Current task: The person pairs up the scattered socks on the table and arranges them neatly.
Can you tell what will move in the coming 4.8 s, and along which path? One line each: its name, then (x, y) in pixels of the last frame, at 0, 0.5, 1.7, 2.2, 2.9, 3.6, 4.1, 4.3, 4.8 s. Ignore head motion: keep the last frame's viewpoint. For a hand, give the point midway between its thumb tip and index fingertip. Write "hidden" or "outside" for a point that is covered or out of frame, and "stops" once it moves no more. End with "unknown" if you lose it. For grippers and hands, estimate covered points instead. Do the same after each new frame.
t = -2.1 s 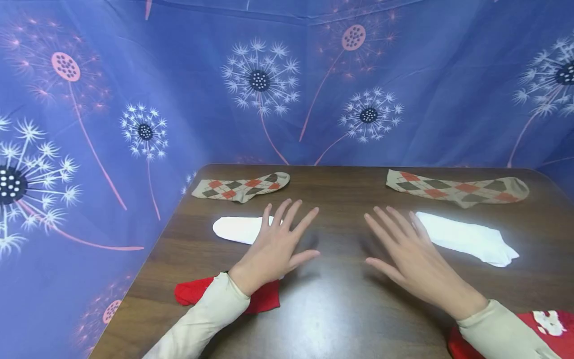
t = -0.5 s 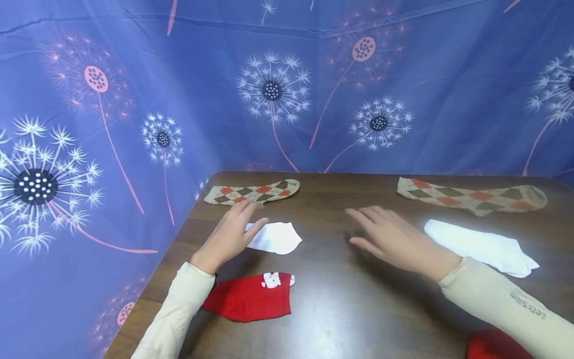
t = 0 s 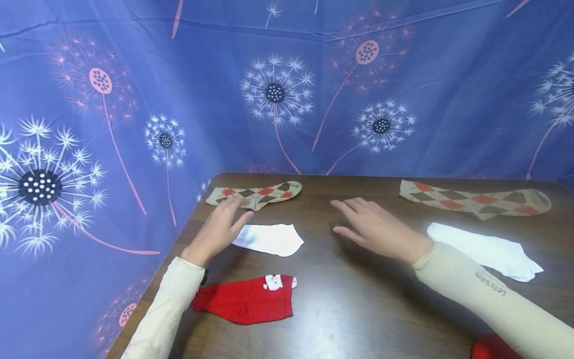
beige argyle sock: (256, 194) (256, 194) (256, 194) (257, 196) (256, 197) (256, 201) (258, 198) (260, 195) (267, 191)
left hand: (255, 209) (245, 210) (229, 199) (226, 198) (222, 194) (222, 199) (220, 195) (221, 194) (221, 190)
right hand: (339, 217) (320, 209) (301, 191) (295, 188) (294, 190) (299, 198) (304, 195) (310, 190) (320, 187)

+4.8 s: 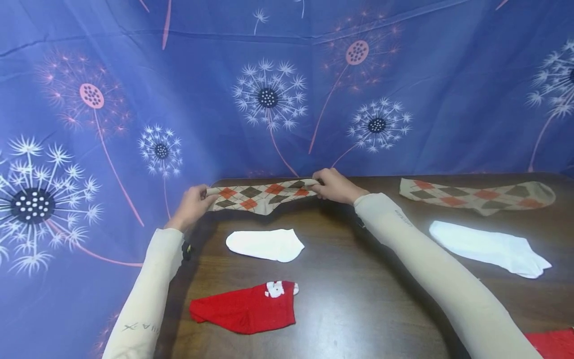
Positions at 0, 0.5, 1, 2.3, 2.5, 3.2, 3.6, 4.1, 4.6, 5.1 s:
beige argyle sock: (263, 196) (270, 198) (279, 207) (324, 230) (334, 235) (357, 262) (368, 289) (384, 314) (389, 322) (389, 323)
left hand: (218, 197) (222, 201) (229, 207) (264, 226) (274, 230) (284, 252) (290, 276) (305, 300) (315, 309) (317, 308)
right hand: (317, 190) (328, 193) (339, 202) (404, 228) (415, 235) (447, 262) (466, 291) (489, 312) (486, 319) (474, 314)

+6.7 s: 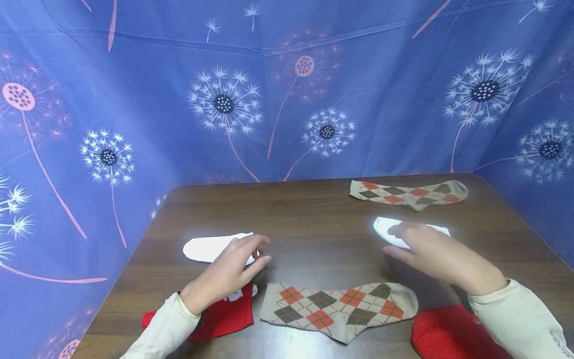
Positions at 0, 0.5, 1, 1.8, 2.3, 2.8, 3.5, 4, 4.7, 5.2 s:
left hand: (275, 255) (274, 245) (298, 233) (318, 203) (328, 190) (338, 182) (353, 188) (358, 197) (359, 194) (357, 193)
right hand: (395, 247) (403, 227) (421, 217) (438, 201) (447, 194) (452, 190) (454, 184) (457, 187) (467, 191) (464, 199)

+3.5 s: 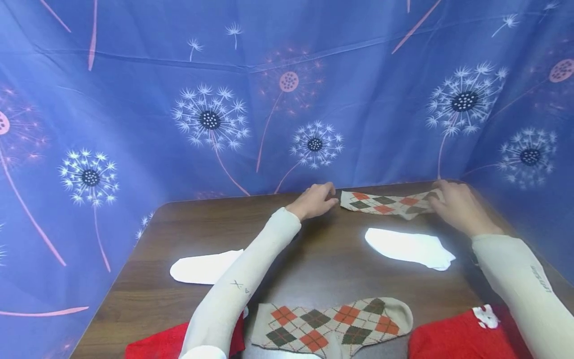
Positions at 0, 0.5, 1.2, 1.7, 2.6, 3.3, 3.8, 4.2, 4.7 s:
beige argyle sock: (396, 203) (395, 204) (395, 202) (395, 204) (398, 206) (392, 207) (381, 208) (376, 211) (372, 215)
left hand: (342, 198) (348, 208) (349, 204) (347, 203) (344, 200) (334, 202) (324, 192) (317, 195) (314, 199)
right hand: (440, 191) (444, 194) (454, 197) (452, 205) (456, 204) (455, 203) (448, 201) (445, 207) (444, 211)

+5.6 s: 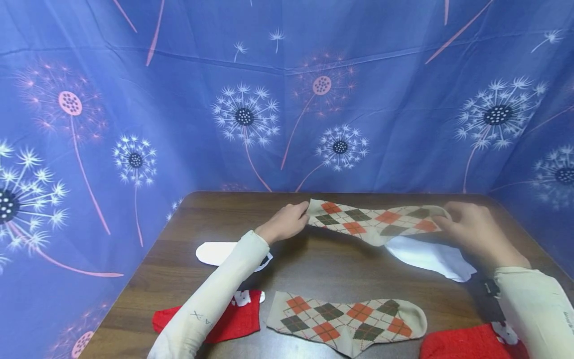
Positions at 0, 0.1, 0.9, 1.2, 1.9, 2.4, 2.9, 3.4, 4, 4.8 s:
beige argyle sock: (346, 322) (346, 322) (346, 322) (346, 322) (346, 322) (346, 322) (346, 322) (346, 322) (346, 322) (343, 349)
beige argyle sock: (377, 222) (376, 223) (364, 233) (364, 239) (357, 265) (355, 282) (354, 300) (350, 312) (345, 316) (343, 316)
left hand: (312, 217) (310, 219) (295, 233) (292, 241) (286, 262) (282, 281) (276, 299) (272, 309) (272, 310) (317, 356)
right hand: (449, 222) (447, 223) (441, 229) (440, 233) (433, 261) (432, 278) (432, 298) (434, 307) (416, 305) (357, 353)

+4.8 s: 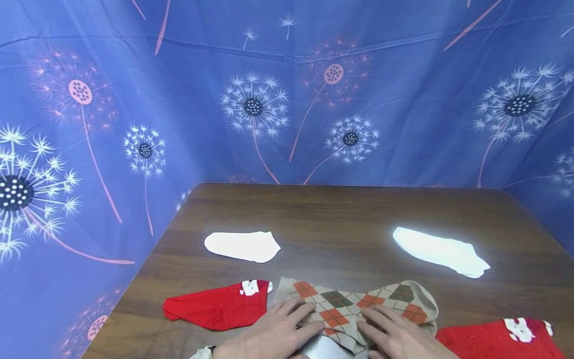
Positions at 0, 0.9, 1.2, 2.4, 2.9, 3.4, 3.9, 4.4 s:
beige argyle sock: (352, 344) (346, 288) (342, 275) (336, 217) (334, 208) (342, 207) stops
beige argyle sock: (352, 310) (347, 264) (343, 252) (337, 204) (337, 197) stops
left hand: (324, 349) (328, 292) (327, 276) (328, 219) (328, 210) (286, 221) (244, 235) (225, 235)
right hand: (365, 347) (360, 287) (355, 271) (347, 220) (345, 211) (357, 220) (321, 222) (283, 224)

